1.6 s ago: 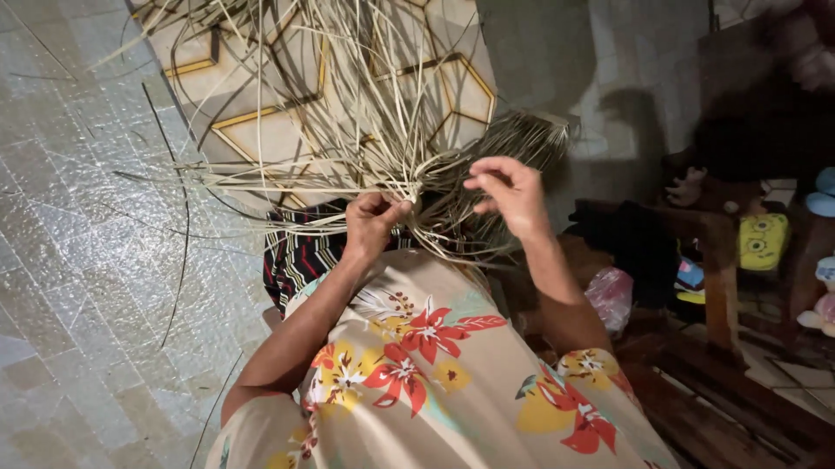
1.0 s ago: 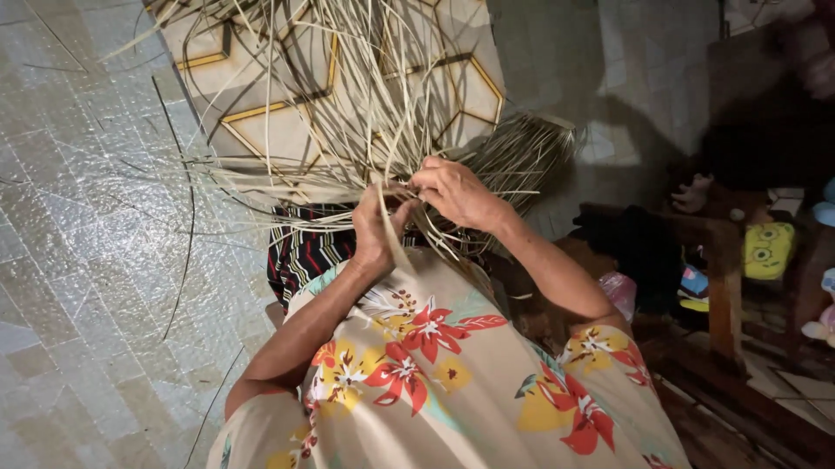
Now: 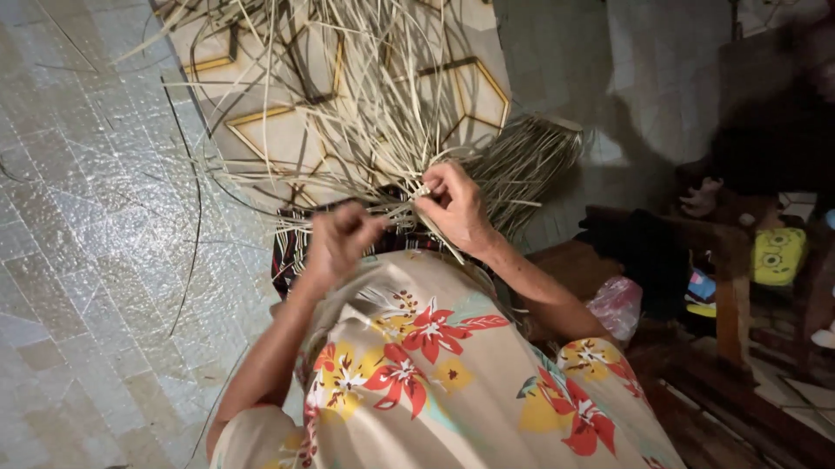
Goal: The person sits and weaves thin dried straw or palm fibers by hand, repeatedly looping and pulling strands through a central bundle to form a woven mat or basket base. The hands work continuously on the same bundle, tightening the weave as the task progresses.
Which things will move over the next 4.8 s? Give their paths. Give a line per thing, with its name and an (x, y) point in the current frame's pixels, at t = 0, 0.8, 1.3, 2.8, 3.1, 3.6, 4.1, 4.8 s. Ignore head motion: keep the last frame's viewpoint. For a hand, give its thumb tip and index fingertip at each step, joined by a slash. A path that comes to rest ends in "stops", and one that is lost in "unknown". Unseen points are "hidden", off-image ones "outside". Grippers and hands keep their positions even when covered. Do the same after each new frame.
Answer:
partly woven bundle of pale straw strands: (410, 167) (402, 174) (398, 178) (401, 184) (401, 183) (398, 178) (398, 173) (398, 170)
left hand: (378, 230)/(376, 238) (403, 207)/(396, 208) (398, 207)/(391, 212) (405, 220)/(401, 221) (399, 215)/(397, 218) (405, 218)/(403, 221) (414, 211)/(413, 219) (417, 206)/(415, 214)
right hand: (418, 198)/(425, 178) (403, 207)/(420, 186) (404, 212)/(427, 166) (416, 194)/(411, 153) (416, 193)/(413, 152) (409, 204)/(396, 201) (400, 201)/(399, 202) (399, 192)/(402, 193)

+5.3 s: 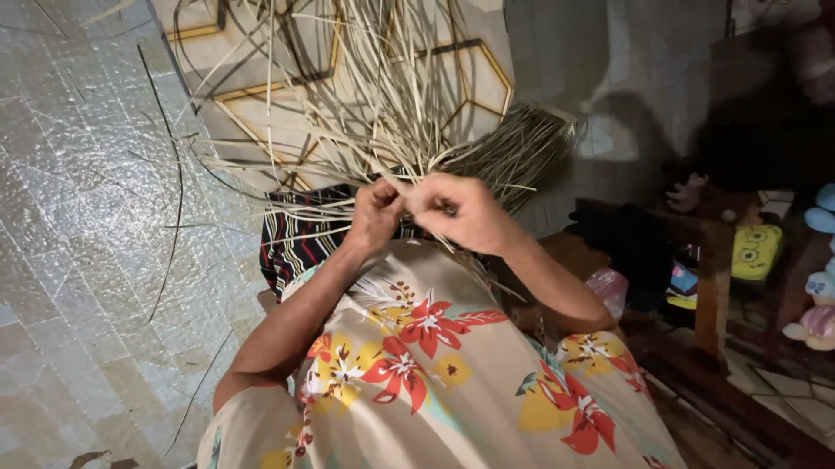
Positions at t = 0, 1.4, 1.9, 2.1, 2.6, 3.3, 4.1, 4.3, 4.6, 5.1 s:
partly woven bundle of pale straw strands: (411, 159) (425, 159) (428, 160) (426, 158) (418, 156) (420, 160) (424, 159) (427, 160) (422, 161) (412, 159)
left hand: (419, 196)/(412, 206) (427, 193)/(428, 190) (431, 193)/(430, 189) (424, 198)/(421, 195) (417, 196)/(418, 196) (422, 191)/(418, 198) (430, 194)/(428, 201) (433, 192)/(428, 198) (430, 198)/(421, 202) (416, 192)/(402, 210)
right hand: (413, 221)/(416, 218) (430, 206)/(433, 201) (440, 212)/(433, 203) (440, 199)/(421, 186) (415, 193)/(417, 182) (432, 211)/(431, 207) (437, 207)/(441, 201) (437, 213)/(436, 205) (442, 196)/(424, 182) (417, 177)/(415, 166)

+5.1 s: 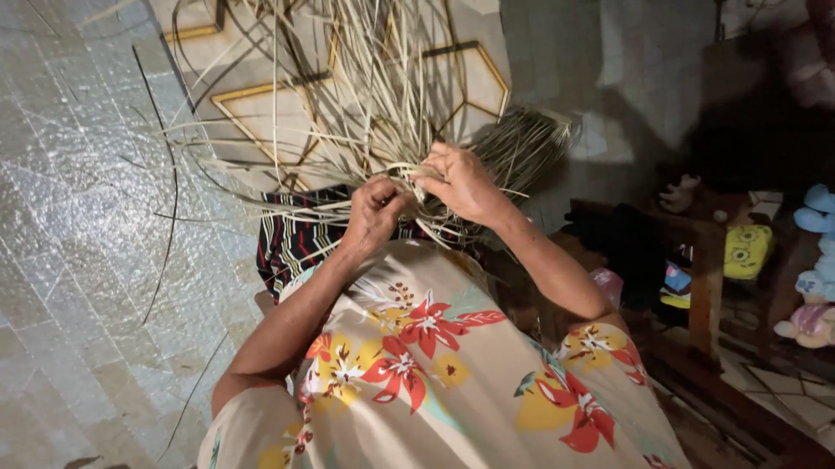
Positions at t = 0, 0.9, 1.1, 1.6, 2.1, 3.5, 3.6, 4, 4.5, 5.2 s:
partly woven bundle of pale straw strands: (411, 160) (406, 160) (411, 162) (413, 165) (405, 163) (395, 166) (395, 166) (404, 165) (411, 162) (412, 169)
left hand: (415, 193)/(401, 211) (411, 201)/(413, 200) (417, 188)/(416, 204) (427, 195)/(418, 203) (433, 205)/(421, 214) (412, 196)/(405, 206) (411, 198)/(405, 210) (412, 188)/(403, 206) (421, 195)/(404, 188) (327, 98)/(327, 119)
right hand: (417, 177)/(414, 167) (414, 197)/(416, 192) (416, 209)/(420, 207) (427, 215)/(429, 213) (430, 189)/(412, 175) (396, 175)/(400, 178) (394, 181)/(402, 178) (422, 206)/(432, 208) (400, 243)/(419, 198) (427, 241)/(438, 250)

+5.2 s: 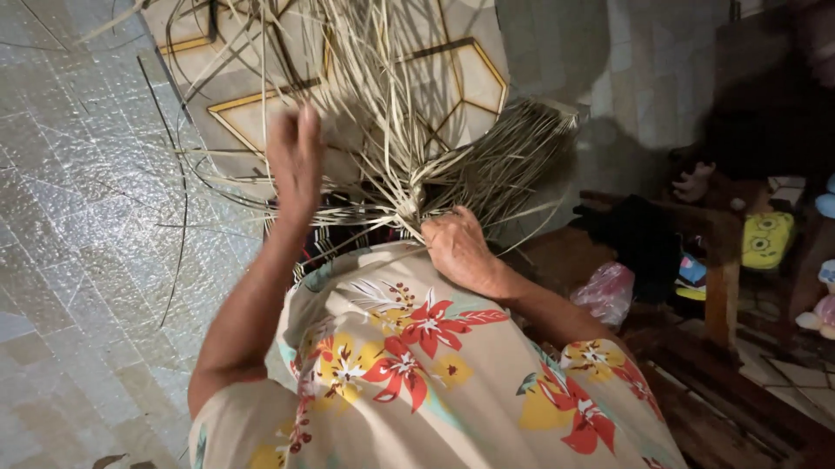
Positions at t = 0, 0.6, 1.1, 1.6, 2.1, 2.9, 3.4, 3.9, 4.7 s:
partly woven bundle of pale straw strands: (406, 172) (407, 169) (398, 162) (397, 170) (392, 170) (387, 171) (386, 166) (390, 166) (393, 169)
left hand: (315, 106)/(318, 126) (420, 202)/(402, 212) (394, 184)/(394, 183) (402, 198)/(398, 204) (394, 199)/(386, 201) (393, 208)/(388, 204) (401, 210)/(394, 215) (399, 212)/(395, 208) (408, 204)/(403, 211)
right hand: (425, 243)/(436, 252) (488, 161)/(549, 116) (405, 211)/(409, 200) (397, 208)/(406, 204) (394, 207)/(401, 205) (399, 205)/(403, 203) (384, 207)/(389, 201) (398, 195)/(389, 195) (394, 230)/(399, 226)

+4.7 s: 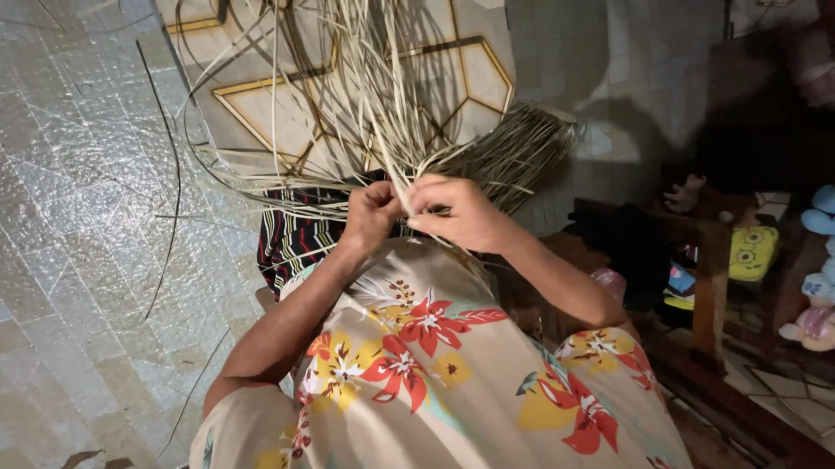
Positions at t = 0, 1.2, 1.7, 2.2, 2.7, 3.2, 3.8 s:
right hand: (406, 221)/(412, 218) (434, 213)/(433, 207) (425, 177)/(400, 165) (419, 206)/(420, 199) (441, 211)/(439, 213) (430, 214)/(432, 212) (430, 182)/(412, 176)

